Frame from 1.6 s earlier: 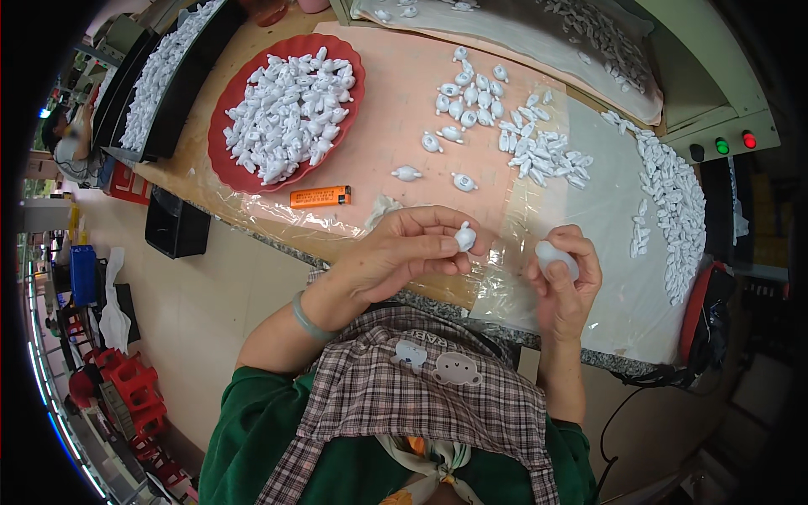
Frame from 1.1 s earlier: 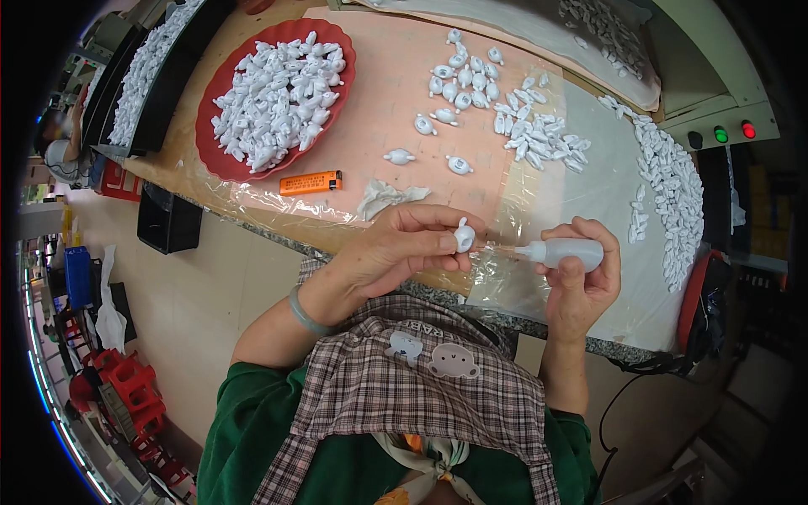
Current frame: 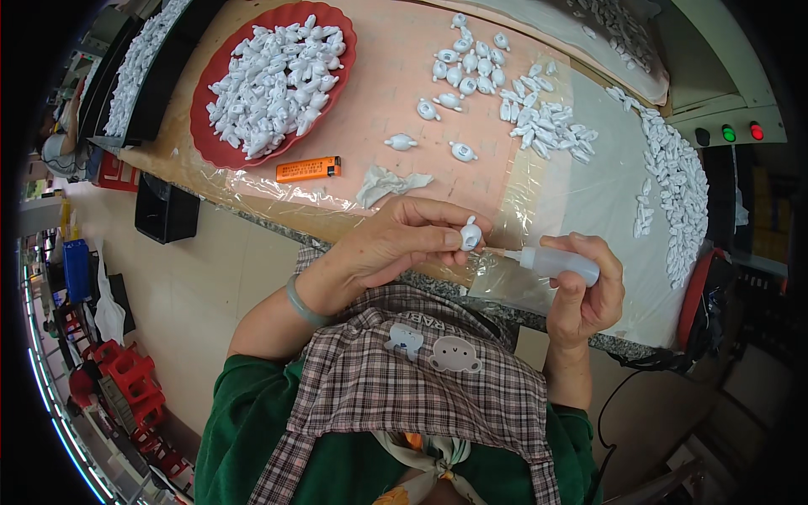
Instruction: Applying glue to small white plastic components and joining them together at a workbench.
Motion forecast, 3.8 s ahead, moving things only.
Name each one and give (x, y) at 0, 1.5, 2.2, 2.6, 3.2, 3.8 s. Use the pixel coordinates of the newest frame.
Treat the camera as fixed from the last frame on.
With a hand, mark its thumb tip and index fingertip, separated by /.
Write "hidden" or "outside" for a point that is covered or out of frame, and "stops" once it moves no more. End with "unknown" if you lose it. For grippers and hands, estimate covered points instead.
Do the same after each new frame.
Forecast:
translucent glue bottle: (557, 264) (557, 268) (555, 266) (580, 201) (552, 157) (561, 173)
rounded white plastic body: (470, 235) hidden (462, 231) (450, 225) (444, 233) (444, 232)
right hand: (568, 276)/(581, 230) (561, 288)/(580, 244) (556, 278)/(577, 243) (566, 206)/(578, 193) (546, 158)/(560, 147) (539, 178)/(543, 162)

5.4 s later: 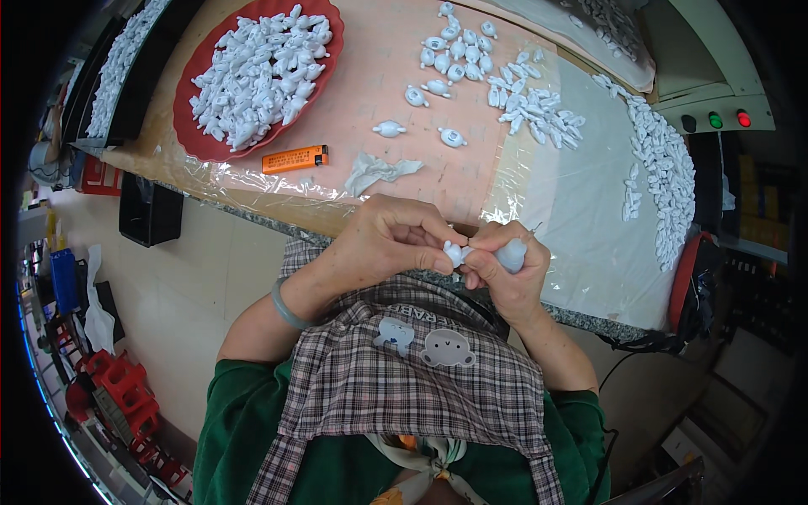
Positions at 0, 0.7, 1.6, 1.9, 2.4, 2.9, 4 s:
translucent glue bottle: (511, 254) (516, 273) (525, 251) (521, 251) (538, 233) (555, 229) (544, 240)
rounded white plastic body: (389, 129) (389, 129) (389, 129) (398, 129) (433, 186) (450, 209) (452, 224)
left hand: (449, 269)/(461, 241) (454, 260)/(472, 236) (305, 102)/(314, 68) (386, 137)/(405, 110) (418, 178)/(442, 156) (435, 209)/(458, 188) (439, 223)/(461, 205)
right hand: (469, 252)/(478, 248) (470, 255)/(489, 249) (487, 240)/(500, 220) (483, 241)/(495, 222) (528, 234)/(540, 203) (558, 237)/(572, 186) (553, 248)/(563, 200)

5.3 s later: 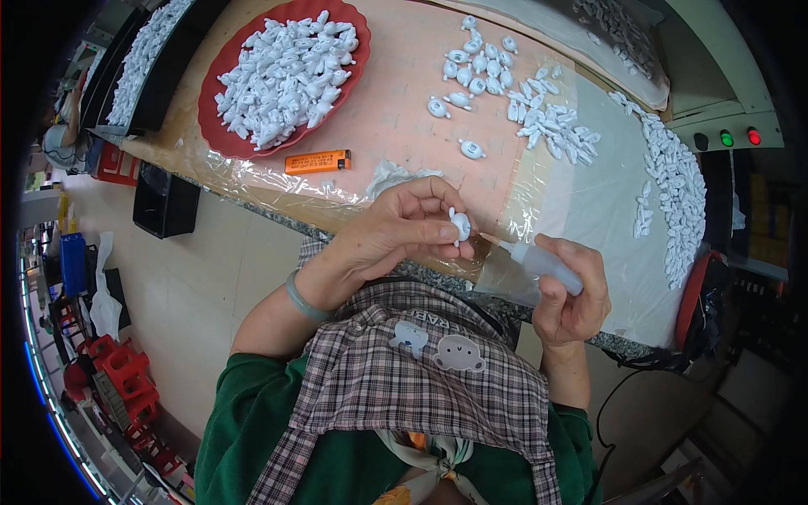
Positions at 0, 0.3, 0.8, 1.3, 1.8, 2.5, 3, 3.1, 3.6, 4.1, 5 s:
translucent glue bottle: (545, 265) (546, 264) (547, 258) (570, 230) (585, 184) (558, 164) (540, 233) (538, 236) (529, 260) (524, 267) (524, 272)
rounded white plastic body: (460, 226) (461, 224) (461, 223) (459, 221) (459, 222) (459, 223) (470, 229) (470, 231) (471, 257) (468, 267) (471, 251)
slim white plastic piece: hidden hidden hidden hidden hidden (535, 157) (493, 232) (491, 234) (484, 261) (481, 270) (487, 258)
left hand: (455, 230)/(461, 213) (456, 228)/(461, 211) (456, 228)/(462, 211) (455, 225)/(461, 211) (452, 226)/(462, 208) (455, 225)/(463, 214) (464, 233)/(478, 216) (467, 239)/(478, 218) (468, 268)/(476, 247) (462, 278)/(474, 259) (469, 268)/(484, 241)
right hand: (540, 281)/(568, 240) (542, 278)/(567, 238) (547, 270)/(570, 234) (566, 238)/(583, 209) (561, 180)/(567, 174) (544, 165)/(539, 148) (502, 236)/(508, 224) (500, 238)/(505, 228) (487, 264)/(495, 254) (484, 275)/(488, 266) (478, 266)/(493, 253)

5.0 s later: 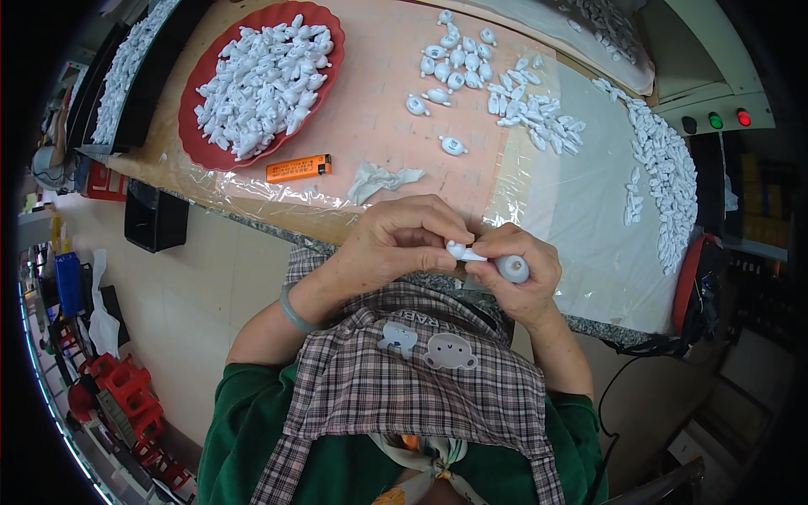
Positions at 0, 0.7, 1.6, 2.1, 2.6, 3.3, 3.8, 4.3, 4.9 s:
translucent glue bottle: (513, 268) (505, 245) (533, 241) (533, 234) (554, 222) (559, 244) (553, 247) stops
rounded white plastic body: (456, 250) (443, 219) hidden hidden hidden hidden hidden hidden hidden
rounded white plastic body: (417, 105) (417, 105) (417, 108) (421, 143) (453, 199) (455, 221) (456, 225) (460, 231) (455, 235)
slim white plastic piece: (473, 256) (461, 225) hidden hidden hidden hidden hidden hidden hidden
left hand: (455, 267)/(469, 239) (435, 235)/(446, 203) (412, 113)/(419, 99) (425, 156)/(438, 124) (437, 203)/(459, 188) (441, 226)/(462, 208) (441, 230)/(463, 215) (447, 233)/(466, 217) (448, 240)/(460, 225)
right hand: (465, 264)/(479, 250) (465, 244)/(474, 223) (495, 237)/(506, 216) (511, 230)/(523, 196) (543, 230)/(560, 192) (573, 255)/(581, 202) (562, 257)/(574, 211) (562, 259)/(569, 214) (558, 267)/(575, 224)

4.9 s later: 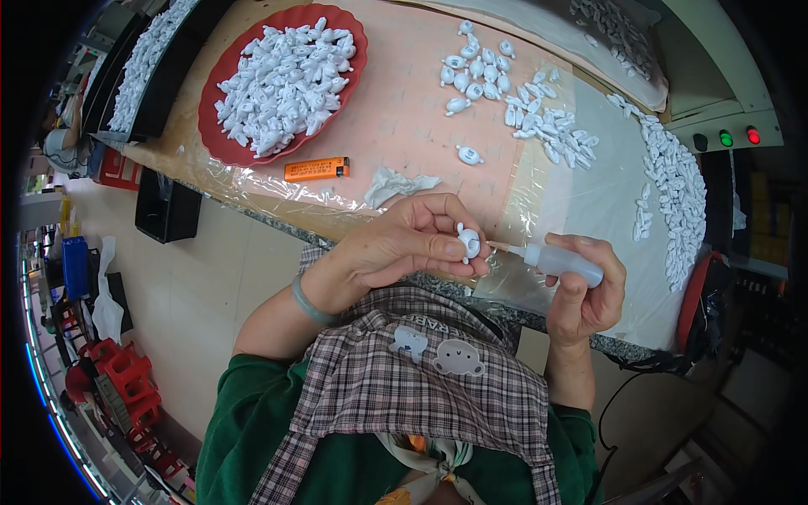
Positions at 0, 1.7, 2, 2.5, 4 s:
translucent glue bottle: (562, 263) (571, 166) (562, 166) (542, 237) (523, 266)
rounded white plastic body: (468, 242) (458, 224) (459, 223) (470, 224) (471, 269)
slim white plastic piece: hidden hidden (543, 153) (496, 231) (482, 273)
left hand: (461, 247)/(473, 233) (453, 228)/(466, 213) (455, 229)/(468, 214) (462, 229)/(476, 212) (465, 274)/(476, 259)
right hand: (567, 278)/(585, 237) (561, 162)/(570, 156) (554, 163)/(564, 153) (506, 235)/(506, 226) (484, 279)/(493, 270)

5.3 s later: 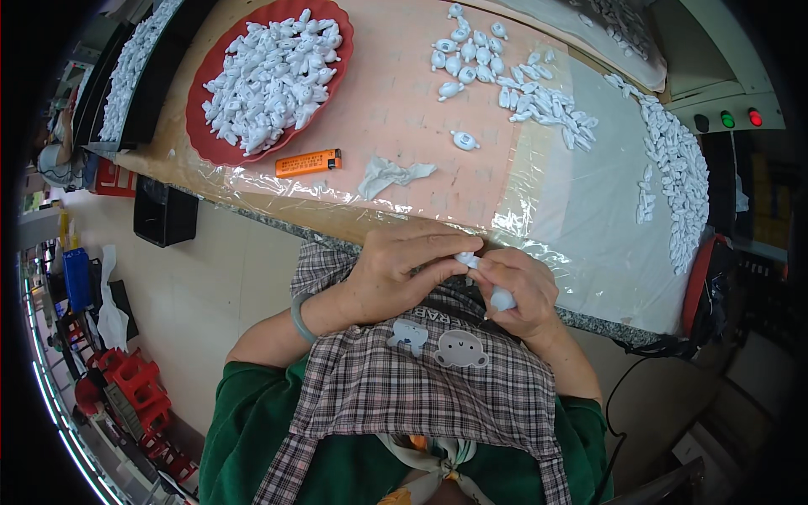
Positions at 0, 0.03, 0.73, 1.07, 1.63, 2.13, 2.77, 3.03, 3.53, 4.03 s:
translucent glue bottle: (502, 298) (503, 298) (505, 269) (520, 263) (515, 257) (531, 250) (574, 227) (581, 231) (573, 251) (568, 251)
rounded white plastic body: (463, 258) (464, 258) (462, 234) hidden hidden hidden hidden hidden hidden hidden
rounded white plastic body: (463, 140) (463, 140) (463, 140) (463, 140) (468, 140) (466, 164) (478, 211) (479, 216) (478, 222) (480, 224)
slim white plastic piece: (473, 263) (474, 263) (476, 243) hidden hidden hidden hidden hidden hidden hidden
left hand: (461, 268)/(475, 239) (461, 268)/(474, 239) (452, 243)/(466, 215) (297, 102)/(299, 64) (461, 143)/(468, 122) (464, 177)/(476, 153) (468, 213)/(490, 194) (465, 214)/(488, 200) (466, 219)/(486, 211) (467, 221)/(489, 210)
right hand: (471, 273)/(485, 260) (471, 272)/(484, 259) (475, 251)/(487, 234) (488, 246)/(501, 223) (482, 247)/(494, 222) (491, 242)/(511, 215) (569, 232)/(584, 198) (581, 236)/(594, 199) (585, 262)/(596, 213) (577, 260)/(588, 217)

